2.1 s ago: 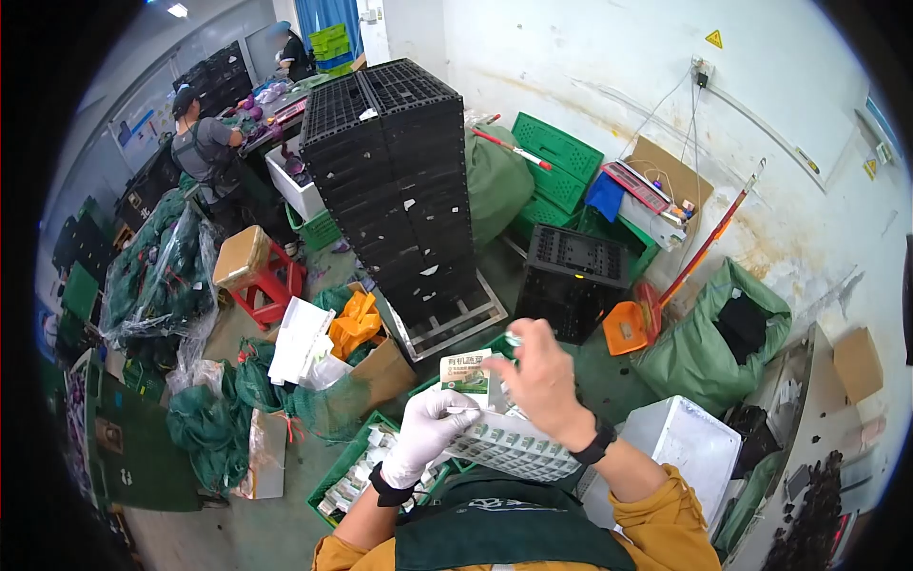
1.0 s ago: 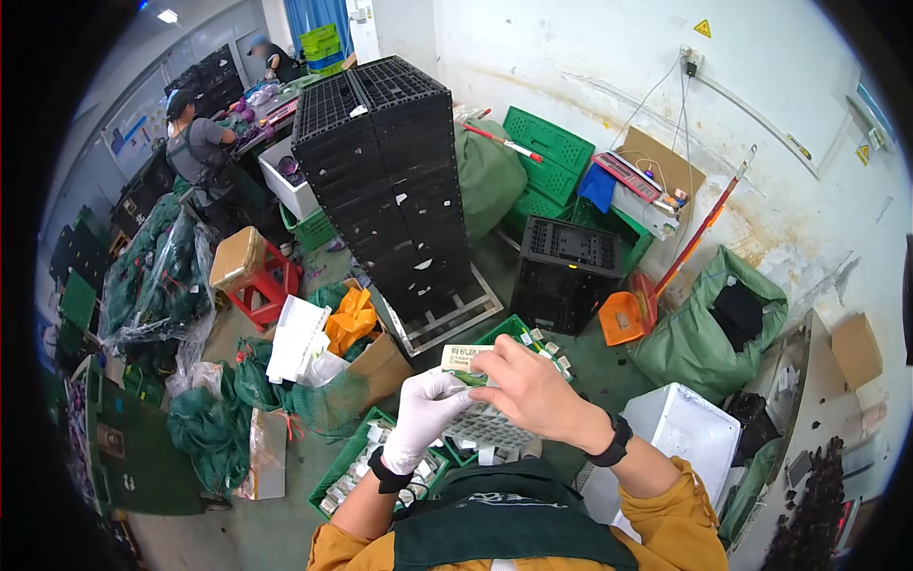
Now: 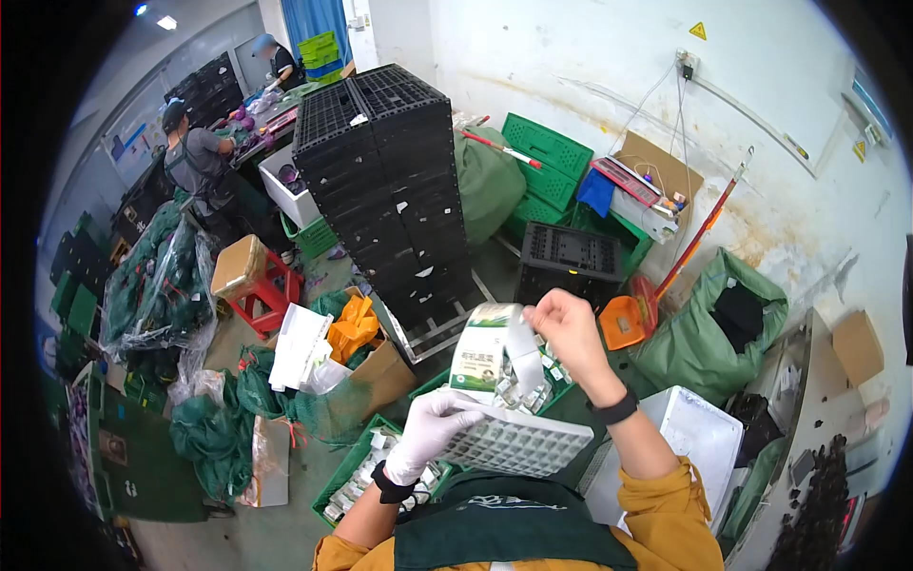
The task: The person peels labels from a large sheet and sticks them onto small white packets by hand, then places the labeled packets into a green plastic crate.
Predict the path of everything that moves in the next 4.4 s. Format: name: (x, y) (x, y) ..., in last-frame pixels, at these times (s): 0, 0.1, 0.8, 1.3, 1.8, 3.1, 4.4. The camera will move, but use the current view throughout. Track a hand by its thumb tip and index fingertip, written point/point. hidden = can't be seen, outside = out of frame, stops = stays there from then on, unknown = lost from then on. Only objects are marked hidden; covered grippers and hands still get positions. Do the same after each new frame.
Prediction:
sheet of small green-and-white stickers: (514, 441) (495, 437) (502, 431) (475, 389) (487, 391) (478, 402) (495, 431)
strip of white-and-green product labels: (484, 351) (468, 370) (464, 369) (411, 345) (419, 348) (438, 342) (461, 364)
left hand: (482, 415)/(482, 409) (475, 408)/(477, 401) (473, 406)/(473, 403) (416, 372)/(415, 372) (421, 369)/(419, 368) (438, 370)/(436, 367) (469, 403)/(467, 401)
right hand: (525, 313)/(536, 322) (499, 351)/(511, 358) (501, 342)/(512, 338) (550, 339)/(563, 308) (554, 367)/(556, 346) (528, 358)/(536, 355) (484, 349)/(494, 351)

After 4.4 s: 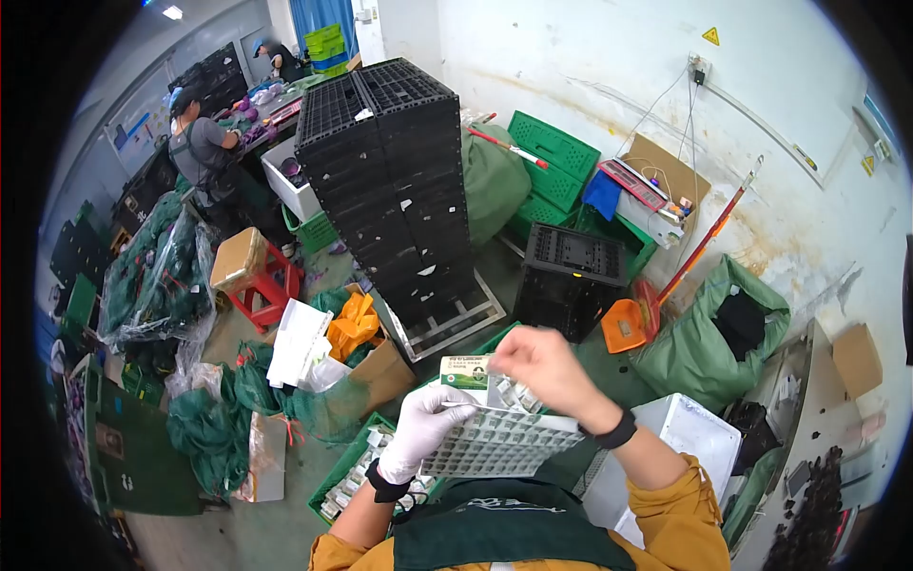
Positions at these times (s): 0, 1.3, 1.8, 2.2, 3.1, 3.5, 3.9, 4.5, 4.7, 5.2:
sheet of small green-and-white stickers: (499, 443) (514, 455) (491, 428) (481, 412) (493, 431) (501, 443) (481, 446) (513, 452) (495, 453) (513, 441)
strip of white-and-green product labels: (466, 374) (485, 355) (437, 367) (426, 354) (453, 360) (479, 354) (464, 385) (494, 374) (470, 393) (494, 365)
left hand: (473, 413)/(471, 412) (475, 427)/(473, 423) (451, 402)/(448, 400) (429, 378)/(427, 383) (458, 391)/(455, 391) (466, 405)/(464, 401) (470, 420)/(463, 418) (487, 442)/(483, 441) (480, 430)/(472, 428) (494, 438)/(488, 434)
right hand: (492, 361)/(501, 363) (508, 322)/(506, 327) (493, 360)/(517, 341) (502, 406)/(517, 374) (508, 368)/(521, 365) (490, 364)/(480, 359) (492, 395)/(500, 400) (512, 346)/(518, 357) (500, 382)/(509, 383) (506, 334)/(504, 336)

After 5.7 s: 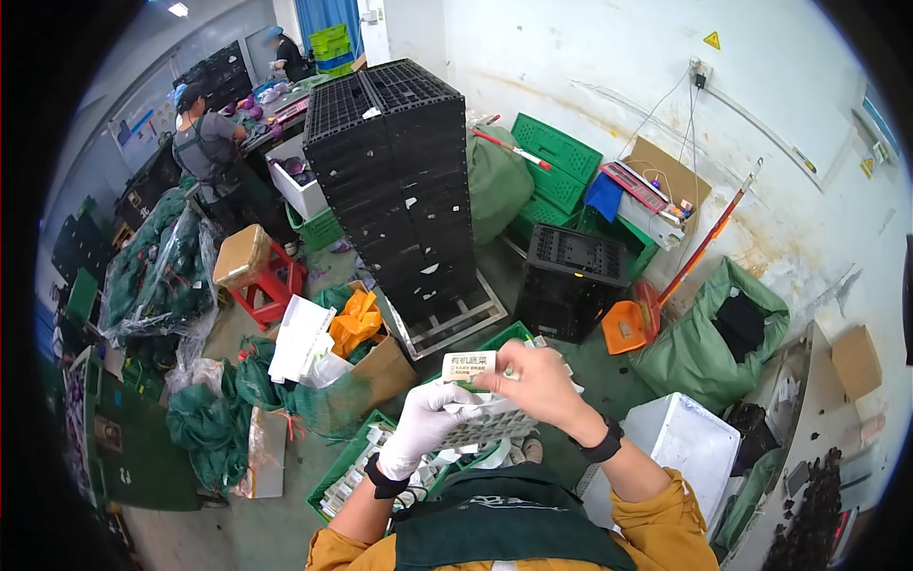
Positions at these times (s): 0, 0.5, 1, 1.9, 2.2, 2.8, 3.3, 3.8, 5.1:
sheet of small green-and-white stickers: (492, 424) (489, 440) (489, 420) (510, 416) (518, 438) (501, 421) (485, 429) (485, 387) (493, 408)
strip of white-and-green product labels: (468, 368) (466, 373) (460, 361) (476, 356) (493, 352) (477, 359) (466, 373) (428, 351) (419, 350)
left hand: (479, 413)/(475, 407) (483, 414)/(479, 411) (466, 393)/(463, 394) (485, 406)/(484, 395) (486, 417)/(484, 414) (481, 409)/(476, 404) (482, 412)/(477, 410) (430, 379)/(428, 374) (419, 364)/(421, 358)
right hand: (488, 381)/(502, 368) (484, 378)/(492, 365) (494, 392)/(499, 388) (489, 370)/(496, 367) (526, 308)/(533, 320) (481, 361)/(481, 365) (477, 388)/(495, 367) (556, 350)/(562, 322) (559, 384)/(577, 375)

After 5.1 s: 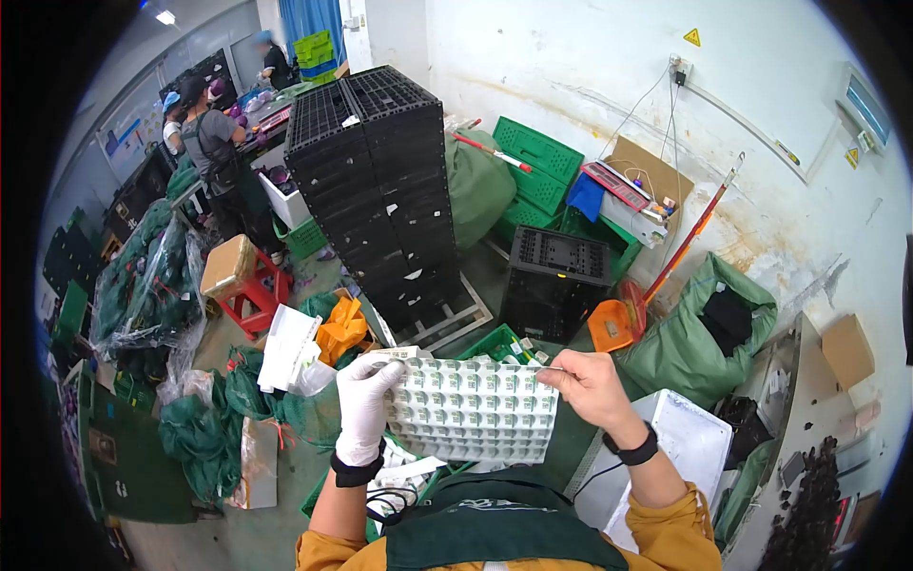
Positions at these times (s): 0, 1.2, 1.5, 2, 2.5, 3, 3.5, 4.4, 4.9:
sheet of small green-and-white stickers: (471, 410) (515, 459) (492, 436) (506, 451) (493, 426) (471, 421) (487, 436) (480, 420) (465, 423)
strip of white-and-green product labels: (397, 354) (479, 354) (448, 371) (474, 350) (447, 358) (446, 362) (447, 354) (438, 356) (429, 345)
left hand: (397, 368)/(399, 362) (475, 424)/(472, 420) (462, 412)/(460, 411) (468, 420)/(466, 418) (459, 410)/(459, 407) (456, 407)/(454, 404) (456, 410)/(455, 408) (441, 378)/(440, 380) (432, 366)/(432, 370)
right hand: (535, 384)/(553, 375) (490, 333)/(477, 331) (464, 379)/(481, 379) (495, 327)/(494, 330) (455, 376)/(450, 365) (456, 367)/(468, 343) (477, 344)/(481, 336) (468, 392)/(485, 359) (477, 394)/(477, 389)

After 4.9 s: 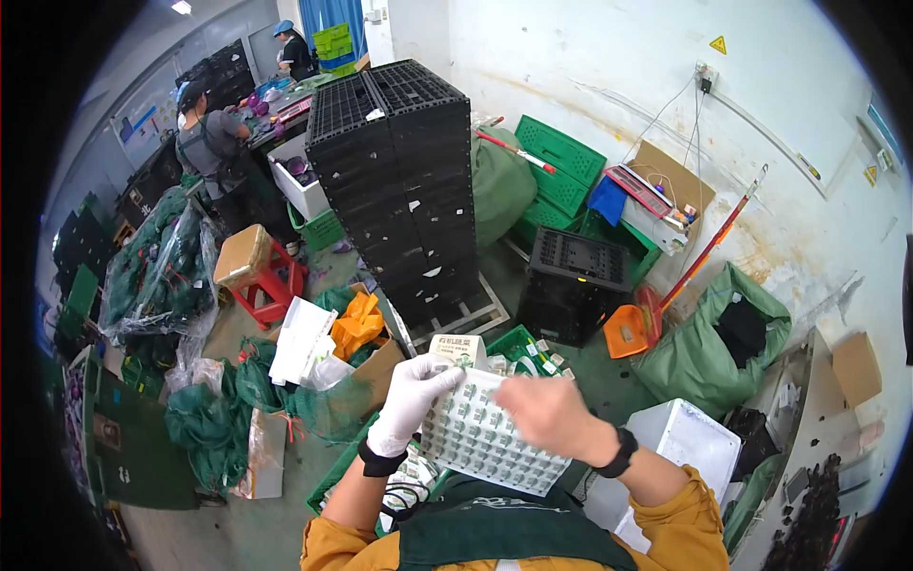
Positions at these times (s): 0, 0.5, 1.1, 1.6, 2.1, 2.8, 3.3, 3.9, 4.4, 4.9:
sheet of small green-and-white stickers: (492, 433) (528, 447) (515, 425) (502, 431) (513, 449) (516, 451) (500, 428) (491, 431) (525, 439) (504, 418)
strip of white-and-green product labels: (456, 351) (496, 343) (477, 366) (471, 363) (484, 365) (493, 356) (466, 371) (470, 356) (493, 348) (465, 364)
left hand: (459, 372)/(458, 377) (486, 412)/(483, 409) (473, 401)/(471, 400) (477, 408)/(475, 407) (483, 415)/(479, 415) (483, 419)/(481, 418) (466, 395)/(461, 400) (480, 392)/(477, 382) (486, 421)/(486, 418) (474, 411)/(474, 408)
right hand: (507, 404)/(507, 399) (516, 326)/(511, 327) (489, 386)/(485, 379) (481, 375)/(496, 369) (514, 334)/(526, 328) (529, 318)/(529, 322) (511, 366)/(524, 352) (488, 389)/(486, 380) (505, 338)/(494, 332) (497, 363)/(517, 366)

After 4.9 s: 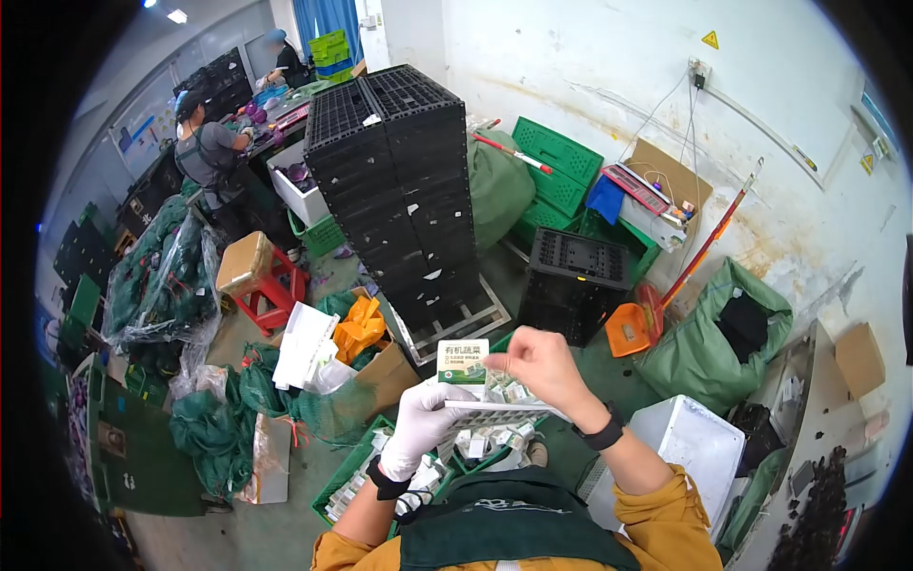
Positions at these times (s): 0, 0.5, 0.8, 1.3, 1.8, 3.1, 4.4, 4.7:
sheet of small green-and-white stickers: (502, 414) (496, 436) (496, 413) (479, 399) (493, 398) (493, 418) (525, 465) (511, 435)
strip of white-and-green product labels: (462, 361) (464, 374) (463, 369) (423, 344) (440, 356) (436, 347) (499, 370) (477, 370)
left hand: (472, 408)/(472, 405) (472, 410)/(470, 408) (470, 414)/(473, 411) (418, 368)/(416, 357) (430, 371)/(432, 367) (436, 367)/(437, 365) (492, 428)/(491, 427) (486, 417)/(486, 415)
right hand: (494, 360)/(514, 363) (491, 370)/(502, 353) (481, 368)/(509, 352) (542, 382)/(551, 337) (564, 365)/(565, 341) (531, 423)/(534, 417) (528, 333)/(528, 341) (501, 372)/(517, 366)

